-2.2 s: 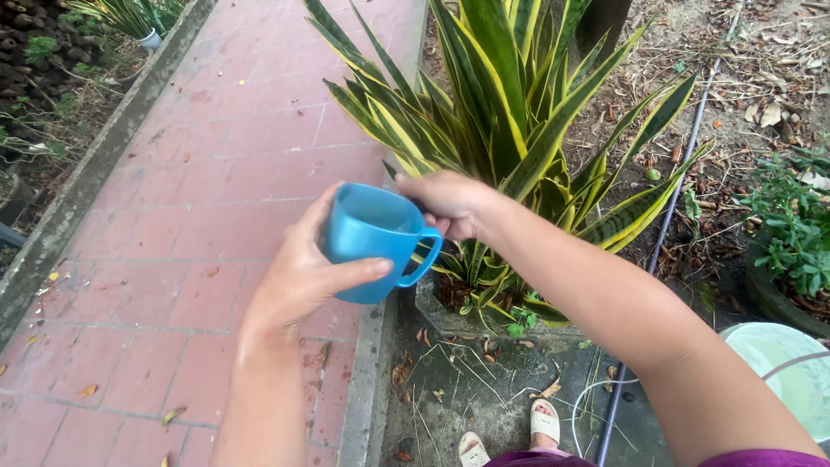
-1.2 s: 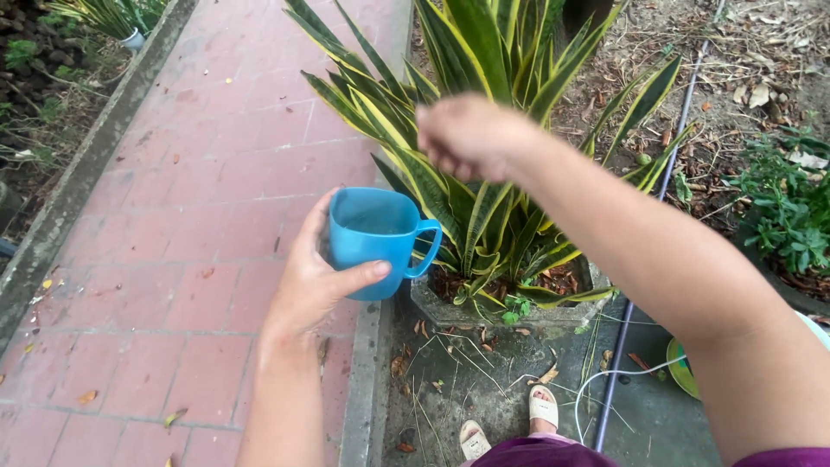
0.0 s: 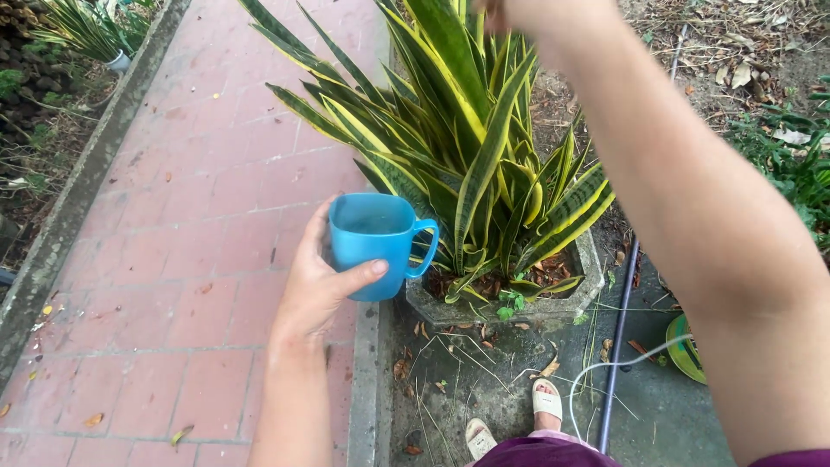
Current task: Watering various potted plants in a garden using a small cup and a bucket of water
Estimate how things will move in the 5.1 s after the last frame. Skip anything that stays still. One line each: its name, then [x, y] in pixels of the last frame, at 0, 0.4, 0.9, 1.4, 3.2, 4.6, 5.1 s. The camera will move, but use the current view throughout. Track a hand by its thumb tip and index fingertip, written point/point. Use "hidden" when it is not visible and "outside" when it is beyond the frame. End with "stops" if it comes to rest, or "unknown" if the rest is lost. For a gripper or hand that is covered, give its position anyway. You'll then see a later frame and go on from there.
blue plastic cup with handle: [372, 244] [380, 241] [376, 246] [358, 287] [340, 358] hidden hidden
left hand: [386, 268]/[337, 199] [405, 262]/[346, 182] [405, 267]/[343, 196] [369, 307]/[323, 247] [348, 381]/[302, 336] unknown
right hand: outside [391, 182]/[406, 210] [382, 145]/[408, 182] outside outside/[417, 11] unknown

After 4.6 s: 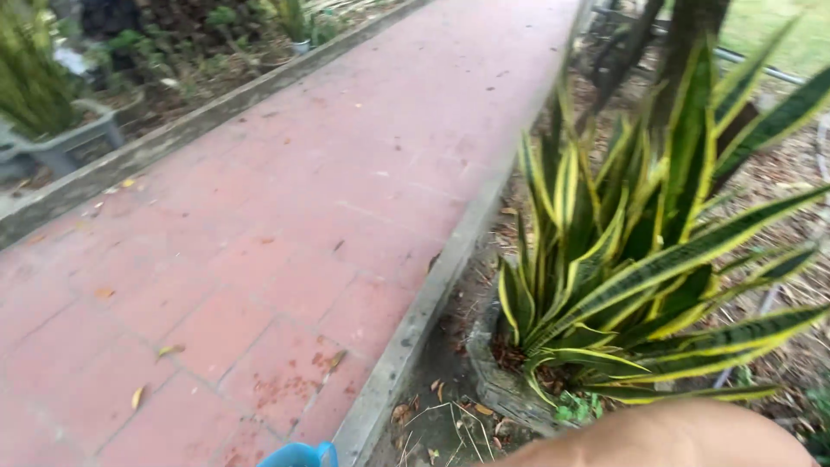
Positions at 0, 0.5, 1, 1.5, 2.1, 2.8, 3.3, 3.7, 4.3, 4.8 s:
blue plastic cup with handle: hidden hidden outside [384, 430] [577, 400] [807, 382] [661, 282] [757, 321] [705, 310] [686, 301]

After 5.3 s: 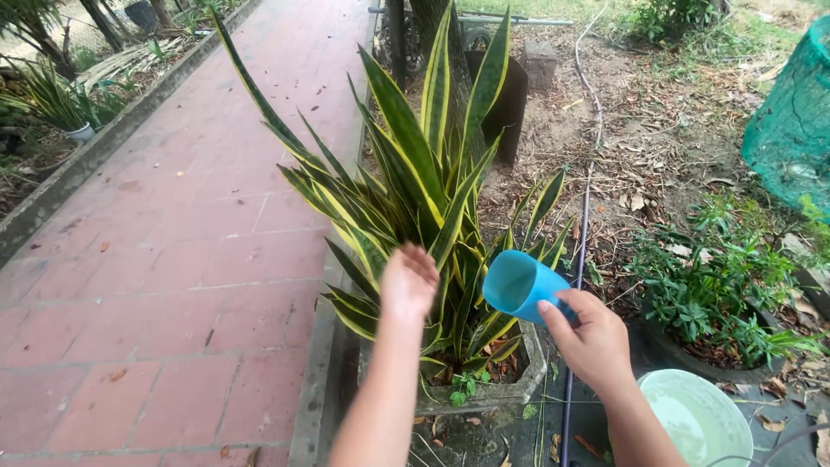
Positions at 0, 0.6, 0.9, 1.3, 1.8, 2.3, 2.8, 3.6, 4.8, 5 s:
blue plastic cup with handle: [523, 287] [498, 279] [527, 273] [479, 287] [492, 266] [498, 274] [455, 271] [491, 270] [508, 267] [495, 266]
left hand: [398, 249]/[410, 246] [418, 255]/[431, 251] [320, 180]/[337, 172] [400, 298]/[412, 296] [401, 223]/[406, 221] [344, 231]/[350, 223] [403, 290]/[413, 287] [359, 265]/[371, 259] [283, 181]/[299, 176] [349, 262]/[347, 258]
right hand: [545, 306]/[549, 306] [521, 293]/[522, 303] [550, 293]/[557, 290] [491, 308]/[498, 297] [518, 280]/[515, 290] [527, 289]/[531, 287] [473, 288]/[483, 280] [515, 288]/[522, 280] [538, 279]/[541, 281] [528, 281]/[529, 284]

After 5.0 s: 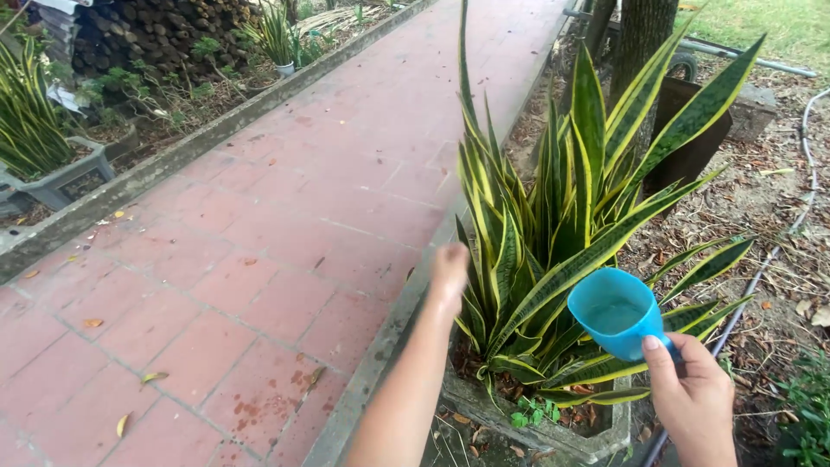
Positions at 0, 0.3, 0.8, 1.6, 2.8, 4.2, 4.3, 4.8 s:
blue plastic cup with handle: [617, 313] [544, 314] [460, 333] [479, 285] [510, 302] [537, 299] [526, 302] [493, 310]
left hand: [465, 252]/[462, 248] [461, 326]/[467, 307] [436, 355]/[438, 314] [465, 303]/[451, 271] [508, 318]/[487, 274] [534, 313]/[510, 271] [514, 313]/[496, 278] [481, 314]/[467, 287]
right hand: [653, 343]/[652, 347] [582, 339]/[565, 368] [493, 353]/[477, 378] [551, 238]/[545, 259] [561, 269]/[559, 292] [582, 275]/[576, 298] [604, 251]/[601, 283] [668, 228]/[659, 246]

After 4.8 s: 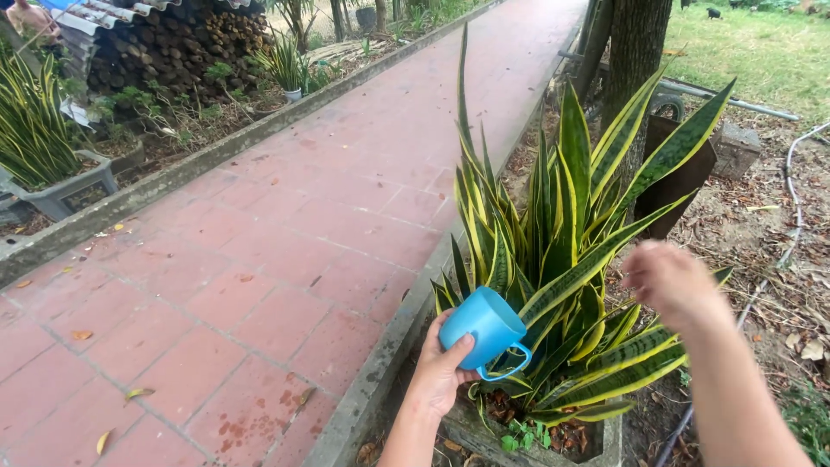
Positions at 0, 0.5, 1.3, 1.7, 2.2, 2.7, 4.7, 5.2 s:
blue plastic cup with handle: [482, 330] [515, 289] [444, 315] [471, 294] [417, 342] [379, 385] [408, 360] [458, 353]
left hand: [472, 333]/[457, 309] [519, 301]/[486, 263] [433, 322]/[415, 299] [474, 305]/[442, 267] [403, 347]/[387, 333] [356, 392]/[348, 386] [388, 367]/[381, 356] [436, 358]/[429, 342]
right hand: [637, 248]/[630, 264] [536, 284]/[540, 300] [515, 257]/[509, 273] [494, 277]/[494, 294] [537, 197]/[535, 196] [541, 230]/[533, 244] unknown

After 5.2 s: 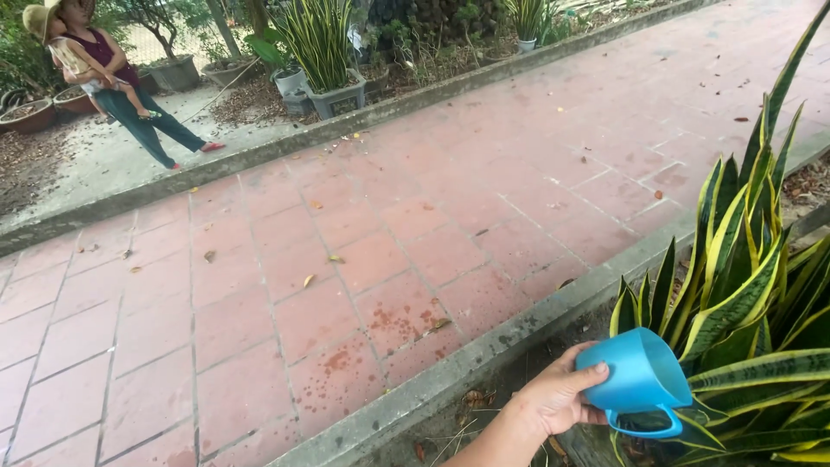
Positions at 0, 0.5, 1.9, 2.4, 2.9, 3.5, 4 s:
blue plastic cup with handle: [633, 374] [659, 354] [690, 335] [754, 324] [641, 306] [623, 322] [712, 351]
left hand: [606, 364]/[601, 345] [631, 341]/[626, 327] [664, 314]/[657, 310] [751, 311]/[722, 268] [614, 290]/[612, 284] [593, 309]/[600, 308] [681, 353]/[681, 330]

